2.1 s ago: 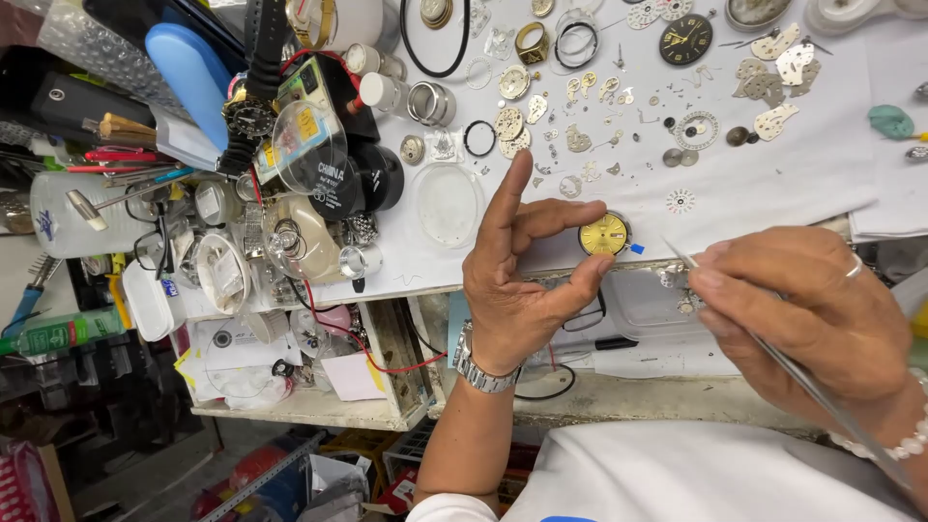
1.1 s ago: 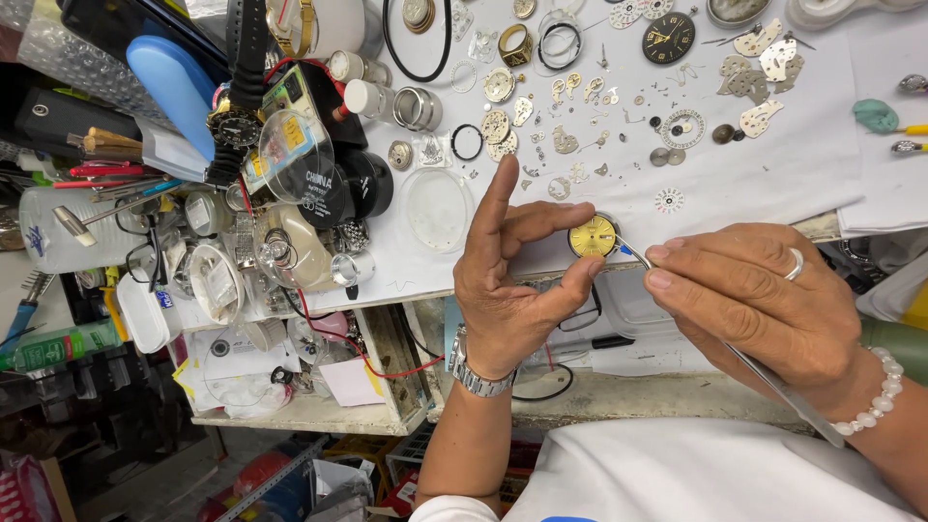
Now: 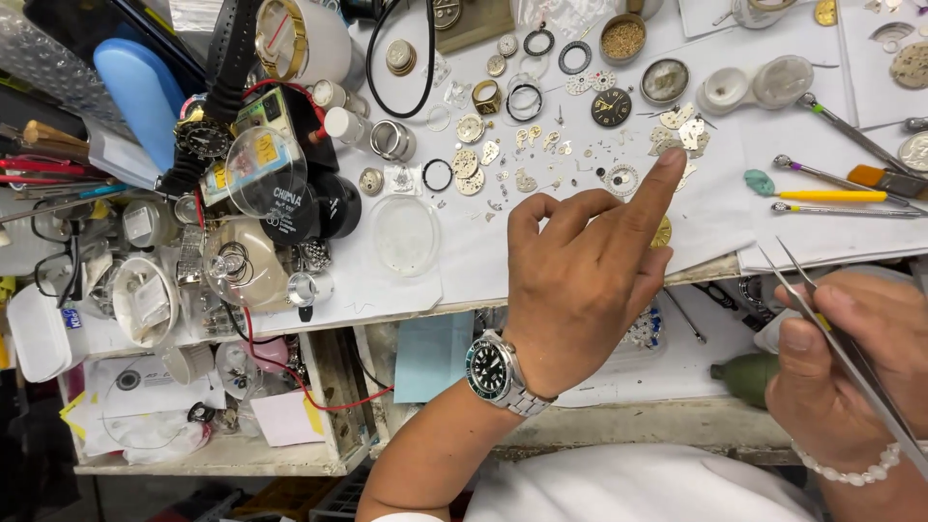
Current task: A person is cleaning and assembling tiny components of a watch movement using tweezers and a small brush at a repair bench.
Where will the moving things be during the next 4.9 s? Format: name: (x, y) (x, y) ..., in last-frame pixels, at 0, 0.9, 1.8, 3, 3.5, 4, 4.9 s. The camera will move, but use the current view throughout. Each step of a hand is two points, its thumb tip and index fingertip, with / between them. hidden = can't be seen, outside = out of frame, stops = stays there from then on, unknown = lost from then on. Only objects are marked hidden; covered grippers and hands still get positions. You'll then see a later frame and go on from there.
steel tweezers: (848, 355) (686, 336) (702, 320) (777, 182) (599, 167) (540, 159) (808, 256)
white numbered date ring: (554, 260) (554, 260) (566, 261) (634, 161) (492, 200) (452, 217) (465, 212)
left hand: (646, 228)/(670, 163) (556, 287)/(456, 190) (551, 279)/(469, 199) (548, 308)/(446, 221) (513, 370)/(467, 328) (511, 369)/(469, 329) (540, 286)/(501, 251)
right hand: (803, 324)/(839, 303) (628, 310)/(636, 286) (642, 298)/(657, 277) (734, 172)/(743, 158) (544, 179)/(556, 168) (486, 190)/(495, 185) (764, 250)/(796, 216)

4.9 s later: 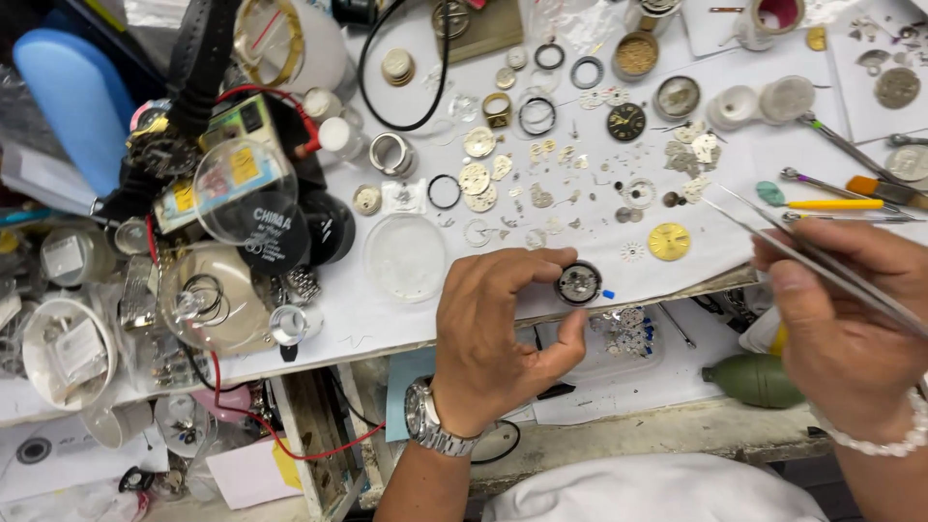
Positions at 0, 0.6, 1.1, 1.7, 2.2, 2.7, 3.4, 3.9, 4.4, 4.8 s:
steel tweezers: (826, 264) (747, 308) (739, 304) (748, 313) outside outside hidden hidden hidden (807, 326)
left hand: (578, 307)/(548, 273) (625, 311)/(563, 242) (627, 310)/(568, 235) (628, 310)/(570, 236) (628, 310)/(566, 239) (626, 309)/(568, 244) (614, 311)/(545, 232) (586, 308)/(515, 237) (581, 323)/(507, 248) (576, 374)/(535, 331)
right hand: (783, 260)/(810, 227) (714, 278)/(712, 268) (708, 279)/(706, 262) (713, 283)/(714, 266) outside outside unknown

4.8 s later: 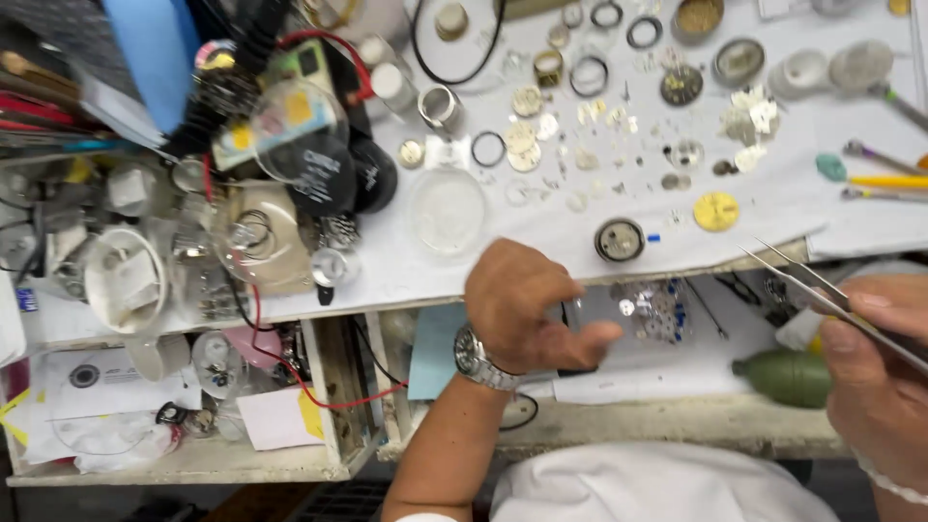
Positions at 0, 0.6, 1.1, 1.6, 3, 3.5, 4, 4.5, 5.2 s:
steel tweezers: (856, 316) (760, 288) (751, 287) (759, 281) (746, 283) (742, 284) (745, 288) stops
left hand: (612, 329)/(573, 287) (635, 341)/(582, 292) (638, 342)/(581, 293) (638, 345)/(580, 295) (640, 339)/(580, 288) (642, 330)/(585, 288) (641, 340)/(584, 289) stops
right hand: (845, 328)/(866, 300) (723, 267)/(746, 253) (715, 271)/(739, 254) (727, 267)/(747, 244) (726, 279)/(744, 261) (714, 269)/(735, 257) (718, 277)/(735, 258) (722, 286)/(739, 264) (719, 278)/(739, 262)

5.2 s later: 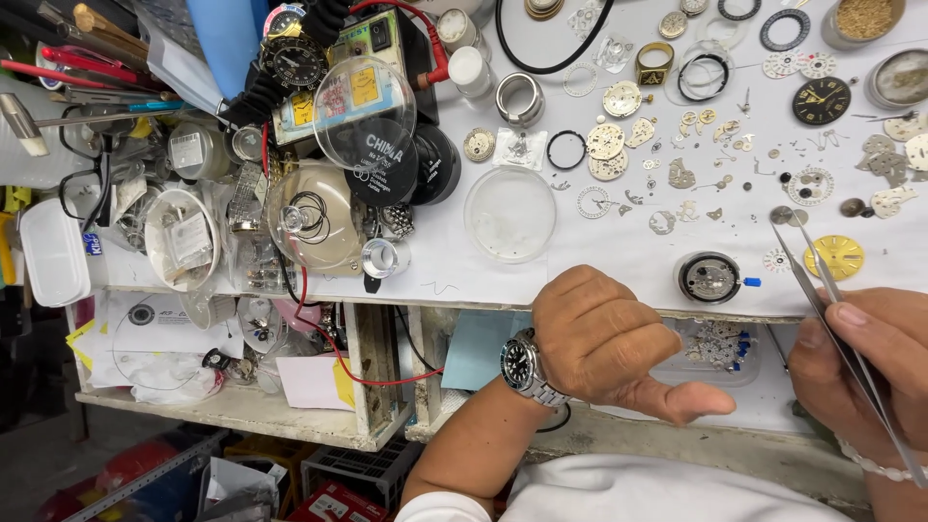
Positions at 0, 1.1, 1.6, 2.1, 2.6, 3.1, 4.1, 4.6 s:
steel tweezers: (851, 352) (863, 369) (902, 389) (880, 383) (870, 364) (924, 366) (895, 369) (885, 365)
left hand: (730, 411)/(663, 342) (729, 461)/(680, 350) (762, 416)/(695, 330) (755, 449)/(678, 343) (779, 461)/(681, 365) (768, 455)/(679, 357) (764, 401)/(672, 363) (770, 392)/(675, 358)
right hand: (817, 330)/(849, 320) (824, 324)/(860, 323) (869, 345)/(905, 345) (854, 348)/(872, 345) (831, 339)/(869, 328) (886, 339)/outside (861, 348)/(907, 333) (852, 348)/(903, 337)

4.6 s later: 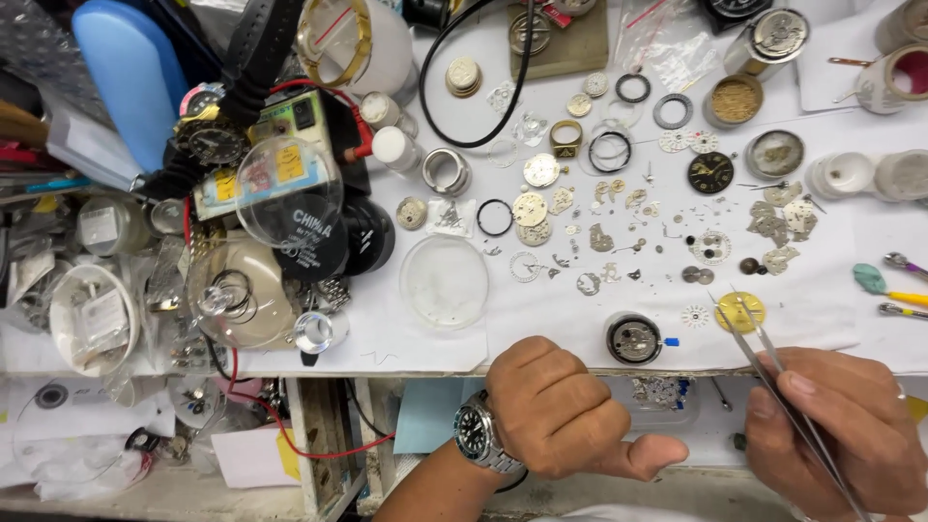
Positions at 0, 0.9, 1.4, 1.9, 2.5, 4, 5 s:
steel tweezers: (790, 409) (798, 374) (800, 373) (759, 247) (581, 249) outside outside
white date ring: (501, 153) (501, 153) (501, 153) (501, 153) (501, 153) (800, 265) (785, 272)
left hand: (685, 459)/(603, 425) (669, 467)/(601, 426) (672, 463)/(597, 426) (662, 476)/(592, 436) (636, 485)/(579, 435) (694, 447)/(621, 408) (685, 482)/(628, 434)
right hand: (763, 392)/(800, 383) (779, 381)/(812, 361) (784, 378)/(813, 362) (741, 241)/(794, 294) (570, 260)/(555, 233) outside outside

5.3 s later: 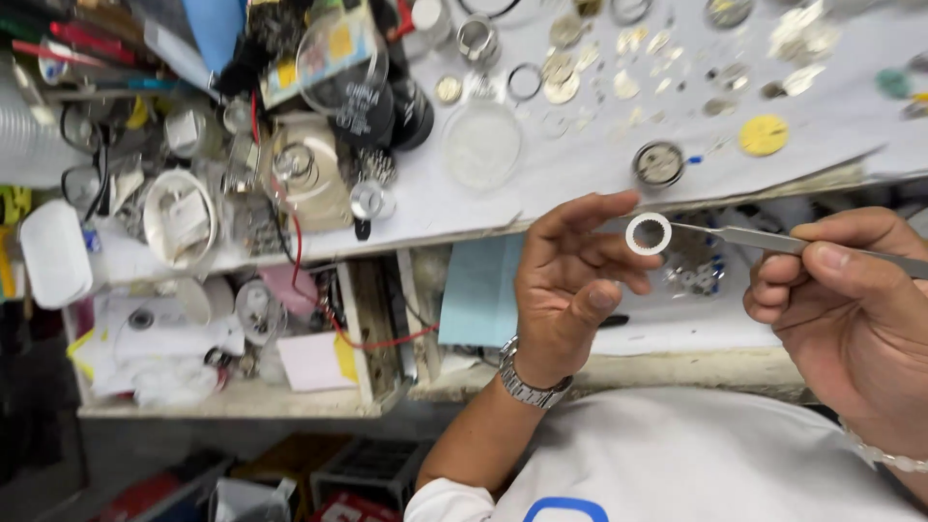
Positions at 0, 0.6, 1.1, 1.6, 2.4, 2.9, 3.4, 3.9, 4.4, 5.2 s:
steel tweezers: (819, 249) (768, 286) (779, 278) (766, 281) (788, 275) hidden hidden hidden outside outside
white date ring: (648, 233) (609, 276) (593, 274) (588, 273) (586, 272) (587, 277) (577, 289) (605, 288) (603, 291) (659, 299)
left hand: (610, 287)/(597, 209) (591, 287)/(609, 247) (571, 281)/(595, 249) (568, 276)/(593, 249) (567, 273)/(593, 252) (568, 278)/(593, 240) (572, 298)/(580, 268) (600, 294)/(614, 266) (606, 297)/(616, 266) (675, 310)/(617, 227)
right hand: (815, 258)/(813, 236) (754, 286)/(748, 275) (782, 285)/(772, 265) (764, 288)/(753, 268) (816, 261)/(773, 269) unknown

